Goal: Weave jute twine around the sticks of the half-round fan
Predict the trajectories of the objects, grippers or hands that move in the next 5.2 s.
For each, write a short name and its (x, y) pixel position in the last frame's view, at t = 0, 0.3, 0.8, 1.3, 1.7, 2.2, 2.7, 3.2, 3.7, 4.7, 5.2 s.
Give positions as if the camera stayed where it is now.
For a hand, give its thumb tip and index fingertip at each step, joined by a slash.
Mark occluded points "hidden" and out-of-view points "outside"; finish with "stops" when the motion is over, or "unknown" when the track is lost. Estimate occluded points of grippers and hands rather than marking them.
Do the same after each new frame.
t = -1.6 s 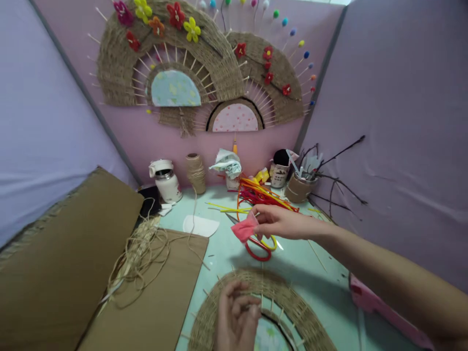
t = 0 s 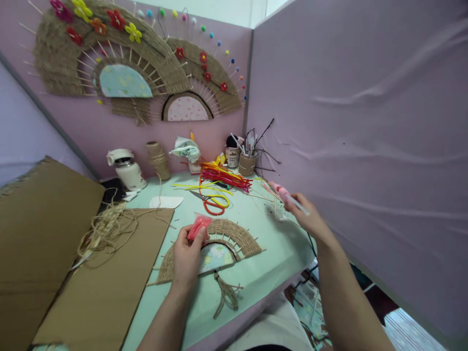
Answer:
small plastic bag of pink clay: (198, 228) (198, 228) (198, 228) (189, 225) (192, 225) (198, 226) (194, 227) (199, 232) stops
pink hot glue gun: (283, 194) (279, 192) (279, 191) (271, 197) (269, 202) (275, 205) stops
left hand: (203, 227)/(200, 227) (204, 227)/(202, 226) (204, 227)/(201, 227) (193, 225)/(191, 225) (198, 227)/(195, 225) (203, 229)/(201, 227) (198, 229)/(190, 233) (205, 236)/(203, 242) (198, 233)/(200, 244) (205, 241)/(196, 215) (199, 238)/(204, 223)
right hand: (284, 201)/(284, 201) (280, 197)/(279, 199) (275, 208)/(275, 201) (281, 205)/(272, 194) (259, 205)/(257, 193) (205, 213)/(207, 222) (202, 222)/(209, 225) (196, 230)/(206, 237) (196, 229)/(206, 235) (199, 232)/(207, 237) (203, 225)/(208, 224)

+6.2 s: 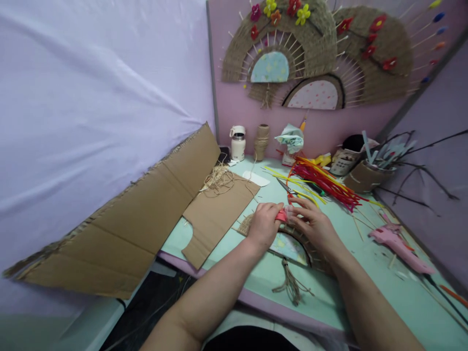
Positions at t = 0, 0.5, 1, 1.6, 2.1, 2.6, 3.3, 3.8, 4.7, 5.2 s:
small plastic bag of pink clay: (283, 214) (283, 215) (281, 213) (292, 193) (292, 196) (289, 192) (294, 194) (294, 195) (296, 198) (296, 200)
left hand: (280, 217)/(286, 205) (277, 216)/(285, 204) (276, 215)/(284, 205) (289, 196)/(293, 188) (290, 199)/(289, 194) (288, 193)/(289, 186) (291, 196)/(294, 189) (292, 198)/(294, 190) (296, 199)/(296, 193) (299, 200)/(298, 196)
right hand: (289, 215)/(284, 213) (289, 216)/(286, 218) (284, 216)/(283, 217) (297, 196)/(294, 199) (302, 194)/(300, 196) (322, 184)/(319, 184) (308, 191)/(304, 190) (306, 194)/(305, 192) (299, 199)/(295, 195) (298, 201)/(295, 202)

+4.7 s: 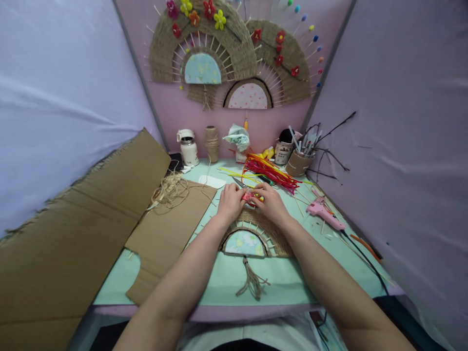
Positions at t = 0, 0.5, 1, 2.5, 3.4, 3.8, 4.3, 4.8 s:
small plastic bag of pink clay: (248, 196) (248, 198) (240, 193) (246, 196) (234, 195) stops
left hand: (248, 197)/(248, 191) (251, 198)/(250, 193) (237, 193)/(241, 187) (250, 194)/(245, 192) (229, 189)/(229, 185) (224, 183)/(224, 185) (227, 195)/(227, 184) (221, 191)/(223, 189)
right hand: (250, 197)/(247, 194) (250, 198)/(248, 199) (264, 181)/(263, 181) (249, 198)/(246, 186) (260, 182)/(263, 175) (243, 187)/(239, 183) (245, 191)/(236, 188) (244, 184)/(237, 185)

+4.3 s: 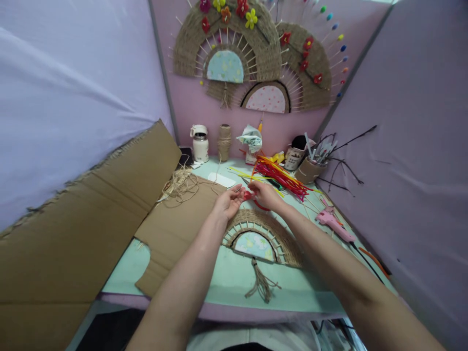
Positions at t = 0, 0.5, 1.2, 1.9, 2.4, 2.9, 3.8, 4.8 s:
left hand: (240, 195)/(240, 184) (233, 190)/(236, 188) (236, 190)/(238, 187) (239, 190)/(241, 189) (239, 190)/(240, 189) (238, 194)/(239, 188) (236, 191)/(241, 188) (253, 192)/(253, 191)
right hand: (256, 192)/(247, 188) (255, 186)/(248, 185) (255, 184)/(248, 184) (252, 191)/(248, 183) (255, 191)/(248, 186) (254, 189)/(249, 185) (255, 187)/(250, 184) (267, 179)/(267, 175)

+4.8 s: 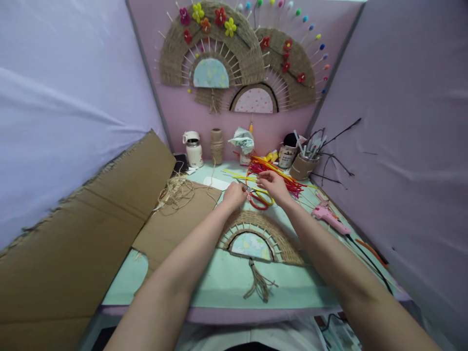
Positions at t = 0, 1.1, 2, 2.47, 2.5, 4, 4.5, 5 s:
small plastic bag of pink clay: (247, 194) (238, 197) stops
left hand: (247, 193)/(248, 193) (245, 213)/(247, 198) (223, 198)/(243, 192) (228, 198)/(249, 194) (228, 198)/(250, 194) (262, 216)/(256, 212) (246, 207)/(246, 204) (235, 199)/(235, 206)
right hand: (259, 180)/(259, 175) (261, 215)/(256, 212) (245, 243)/(240, 213) (249, 225)/(242, 218) (248, 225)/(242, 219) (261, 220)/(254, 203) (253, 187)/(250, 179) (249, 192)/(244, 184)

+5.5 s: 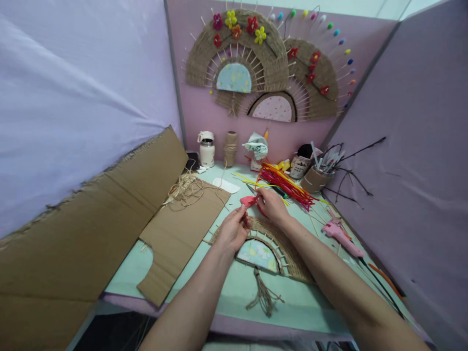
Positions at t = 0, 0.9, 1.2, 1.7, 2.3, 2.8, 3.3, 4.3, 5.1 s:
left hand: (247, 203)/(244, 210) (244, 212)/(241, 208) (240, 203)/(243, 199) (225, 198)/(242, 194) (220, 198)/(244, 190) (218, 199)/(244, 192) (220, 199)/(245, 193) (220, 203)/(245, 196) (226, 203)/(249, 200)
right hand: (260, 198)/(255, 193) (263, 198)/(260, 195) (262, 209)/(258, 207) (255, 222)/(249, 209) (242, 245)/(240, 213) (240, 264)/(234, 224) (244, 256)/(241, 217) (238, 269)/(233, 224) (245, 272)/(241, 224)

